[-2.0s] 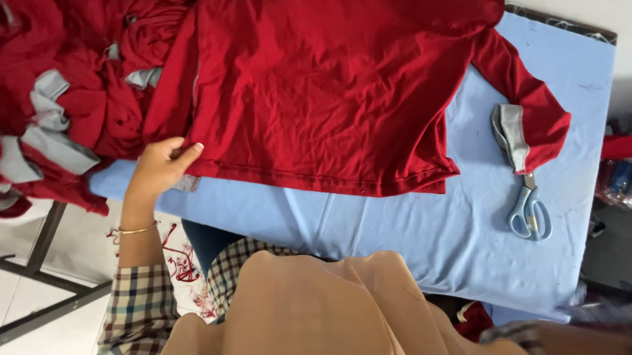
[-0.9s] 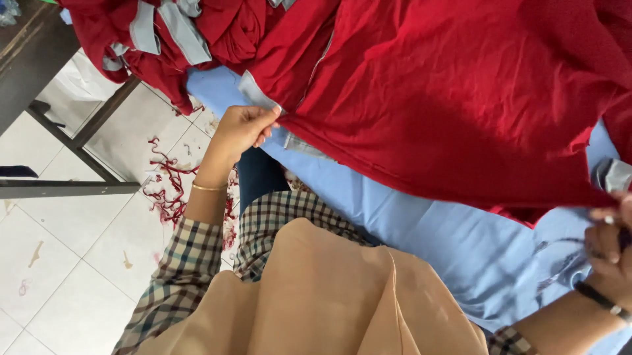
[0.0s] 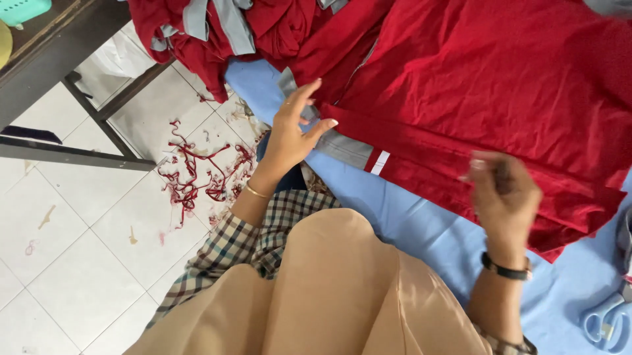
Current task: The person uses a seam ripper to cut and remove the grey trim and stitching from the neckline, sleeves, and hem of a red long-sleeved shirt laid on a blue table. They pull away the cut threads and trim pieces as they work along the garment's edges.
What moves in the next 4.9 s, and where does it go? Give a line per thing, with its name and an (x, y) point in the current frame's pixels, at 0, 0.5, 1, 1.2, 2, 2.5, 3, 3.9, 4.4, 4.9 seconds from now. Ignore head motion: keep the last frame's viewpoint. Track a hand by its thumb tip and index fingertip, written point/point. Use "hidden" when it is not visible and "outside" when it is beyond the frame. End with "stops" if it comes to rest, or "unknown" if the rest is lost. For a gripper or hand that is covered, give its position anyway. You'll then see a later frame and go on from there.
red long-sleeved shirt with grey cuffs: (489, 99) (476, 94) (477, 91) (480, 93) (495, 91) (484, 100) (476, 87) (470, 88) (476, 92) (477, 90)
dark thread snips on a blue-white cord: (504, 179) (346, 115) (332, 118) (333, 115) (366, 100) (354, 112) (349, 155) (335, 146) (333, 140) (373, 143)
left hand: (332, 119)/(317, 83) (319, 101)/(320, 104) (319, 97)/(317, 104) (319, 99)/(318, 107) (253, 111)/(272, 122) (197, 155)/(179, 146) (317, 140)/(319, 144) (310, 134)/(314, 135) (315, 141)/(318, 141) (219, 129)/(218, 132)
right hand: (481, 163)/(480, 157) (331, 117)/(340, 117) (327, 121)/(340, 121) (327, 120)/(340, 119) (359, 98)/(350, 105) (335, 120)/(339, 112) (334, 155)/(342, 154) (331, 150)/(342, 148) (328, 143)/(340, 146) (372, 109)/(360, 121)

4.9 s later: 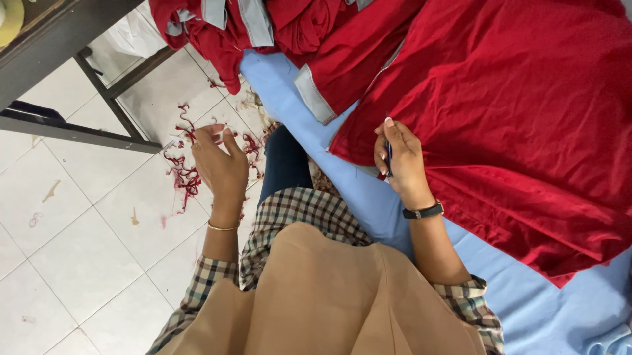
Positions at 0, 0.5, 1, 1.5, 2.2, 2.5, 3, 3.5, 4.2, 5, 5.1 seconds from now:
red long-sleeved shirt with grey cuffs: (504, 110) (506, 112) (504, 110) (507, 113) (506, 112) (505, 110) (505, 108) (505, 106) (505, 103) (546, 118) (546, 118)
dark thread snips on a blue-white cord: (388, 155) (385, 158) (376, 139) (366, 135) (368, 134) (365, 130) (342, 148) (346, 141) (340, 139) (504, 210) (486, 236)
left hand: (231, 129)/(229, 131) (349, 128)/(341, 125) (333, 121)/(333, 123) (348, 135)/(346, 138) (352, 144)/(344, 148) (352, 146)/(345, 152) (326, 134)/(330, 139) (332, 137)/(334, 141) (329, 137)/(330, 144) (145, 153)/(138, 153) (168, 155)/(149, 141)
right hand: (390, 119)/(376, 131) (387, 124)/(374, 134) (366, 135)/(363, 144) (354, 136)/(368, 138) (359, 135)/(372, 134) (361, 135)/(370, 138) (337, 152)/(349, 146) (342, 143)/(354, 142) (341, 145)/(348, 147) (522, 181)/(501, 186) (494, 210)/(481, 212)

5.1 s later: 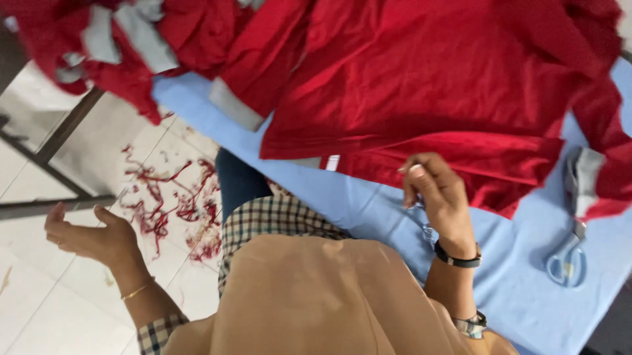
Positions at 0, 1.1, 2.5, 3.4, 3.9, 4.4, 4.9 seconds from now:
red long-sleeved shirt with grey cuffs: (430, 74) (446, 78) (422, 80) stops
dark thread snips on a blue-white cord: (417, 192) (528, 160) (438, 158) (439, 146) (440, 143) (440, 143) (441, 178)
left hand: (96, 216)/(65, 209) (419, 148)/(425, 111) (426, 140)/(427, 142) (431, 142)/(428, 143) (430, 140)/(427, 142) (442, 142)/(436, 148) (430, 135)/(431, 139)
right hand: (415, 166)/(407, 172) (512, 155)/(511, 154) (429, 160)/(439, 157) (438, 149)/(447, 149) (439, 148)/(448, 146) (442, 147)/(449, 145) (443, 155)/(428, 169)

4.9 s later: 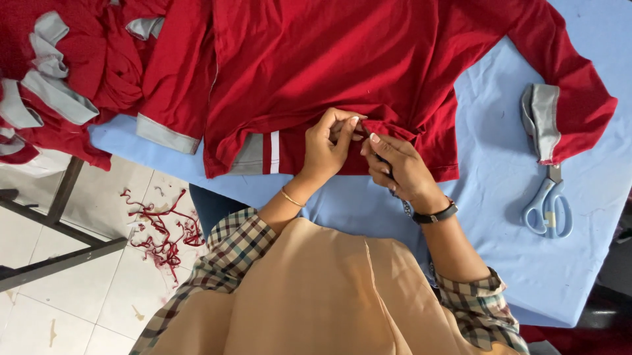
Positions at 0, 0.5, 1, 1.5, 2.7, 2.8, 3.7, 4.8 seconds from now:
dark thread snips on a blue-white cord: (380, 158) (373, 147) (373, 147) (478, 121) (520, 117) (534, 122) (425, 125) (419, 124)
left hand: (355, 117)/(358, 120) (357, 122)/(358, 125) (359, 127)/(359, 129) (322, 142)/(326, 159) (197, 79)/(175, 48) (215, 85)/(189, 50) (372, 142)/(377, 133) (380, 138)/(382, 119)
right hand: (376, 134)/(366, 151) (372, 126)/(358, 143) (373, 126)/(360, 143) (438, 124)/(442, 119) (527, 85)/(509, 89) (536, 89)/(513, 98) (401, 128)/(389, 120) (400, 124)/(398, 133)

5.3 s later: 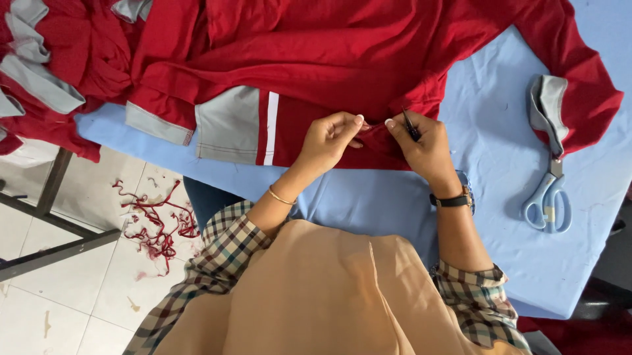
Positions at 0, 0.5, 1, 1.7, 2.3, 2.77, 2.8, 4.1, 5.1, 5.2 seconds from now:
dark thread snips on a blue-white cord: (411, 126) (407, 130) (379, 147) (375, 144) (378, 142) (368, 146) (369, 146) (384, 135) (358, 149) (358, 149)
left hand: (363, 122)/(368, 122) (365, 124)/(367, 121) (356, 119)/(359, 115) (357, 124)/(358, 122) (345, 117)/(349, 115) (346, 119)/(348, 118) (346, 120)/(348, 119) (334, 120)/(339, 116) (334, 129)/(336, 127) (333, 129)/(336, 127)
right hand: (389, 122)/(390, 132) (385, 124)/(387, 132) (382, 126)/(363, 139) (376, 122)/(361, 140) (382, 120)/(363, 138) (371, 124)/(353, 144) (371, 125)/(354, 143) (389, 113)/(362, 123) (352, 125)/(348, 157) (351, 125)/(349, 159)

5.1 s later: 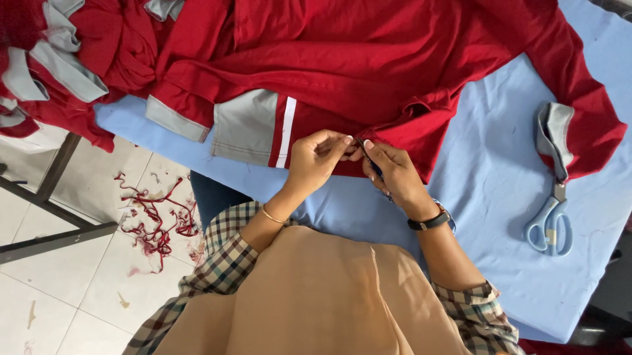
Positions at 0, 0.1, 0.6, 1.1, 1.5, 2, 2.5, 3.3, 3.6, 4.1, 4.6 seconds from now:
dark thread snips on a blue-white cord: (372, 162) (372, 162) (373, 159) (384, 156) (396, 149) (423, 139) (404, 163) (399, 159) (398, 159) (397, 160) (425, 151)
left hand: (349, 141)/(351, 138) (349, 140)/(351, 138) (353, 142)/(355, 143) (350, 143)/(353, 143) (358, 139)/(362, 140) (379, 124)/(384, 128) (390, 126)/(392, 129) (383, 130)/(383, 133) (382, 130)/(382, 134) (384, 132)/(385, 135) (359, 122)/(366, 132)
right hand: (368, 137)/(362, 168) (367, 138)/(362, 170) (370, 137)/(366, 168) (381, 137)/(367, 153) (367, 150)/(382, 129) (402, 136)/(399, 140) (403, 138)/(385, 160) (401, 135)/(383, 152) (402, 135)/(380, 151) (404, 135)/(383, 153) (401, 140)/(411, 134)

